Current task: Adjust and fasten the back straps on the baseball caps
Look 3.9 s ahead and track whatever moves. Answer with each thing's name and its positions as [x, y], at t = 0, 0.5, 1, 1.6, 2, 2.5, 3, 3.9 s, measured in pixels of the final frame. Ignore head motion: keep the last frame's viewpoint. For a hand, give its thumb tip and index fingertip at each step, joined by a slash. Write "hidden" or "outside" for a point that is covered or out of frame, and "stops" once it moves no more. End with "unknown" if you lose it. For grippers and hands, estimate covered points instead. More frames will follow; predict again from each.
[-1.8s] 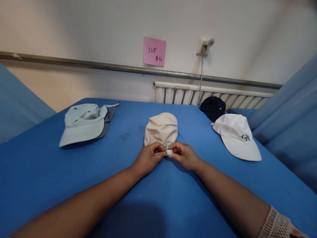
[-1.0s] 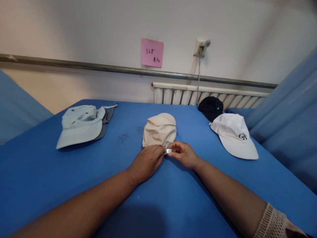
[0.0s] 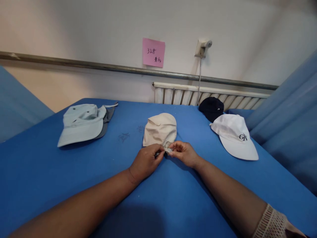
right hand: [168, 156]/[169, 149] [168, 155]/[169, 149] [168, 155]/[169, 150] [168, 156]/[169, 151] [168, 157]/[168, 152] [168, 155]/[167, 152] [170, 156]/[166, 154] [168, 157]/[166, 155]

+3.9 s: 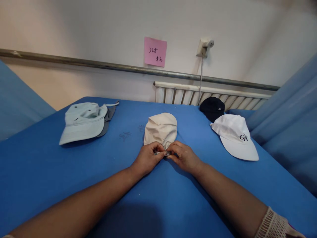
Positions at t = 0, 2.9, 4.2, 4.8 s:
right hand: [168, 156]/[166, 155] [170, 155]/[169, 150] [180, 159]/[178, 155] [178, 154]/[179, 150]

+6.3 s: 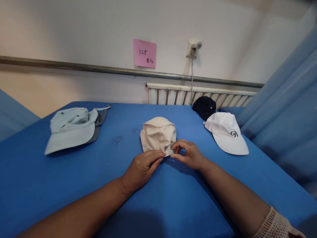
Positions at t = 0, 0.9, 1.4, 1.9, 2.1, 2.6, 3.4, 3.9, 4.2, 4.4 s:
left hand: [161, 160]/[166, 156] [162, 159]/[165, 157] [162, 157]/[164, 157] [163, 159]/[166, 159] [163, 159]/[165, 160] [164, 159]/[167, 158] [167, 154]/[170, 152] [166, 157]/[171, 155] [168, 155]/[170, 153] [168, 155]/[169, 153]
right hand: [172, 157]/[172, 152] [170, 160]/[169, 156] [169, 159]/[169, 155] [169, 160]/[168, 157] [169, 161]/[168, 158] [170, 159]/[168, 157] [176, 157]/[174, 155] stops

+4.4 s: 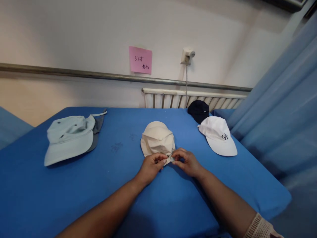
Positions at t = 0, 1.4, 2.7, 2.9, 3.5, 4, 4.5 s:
beige baseball cap: [158, 140] [159, 140] [157, 134] [155, 134] [157, 138] stops
left hand: [167, 161]/[168, 159] [170, 161]/[169, 160] [164, 157]/[168, 156] [162, 153]/[168, 153] [164, 156]/[163, 153] [166, 158]/[168, 156] [167, 158]/[166, 158]

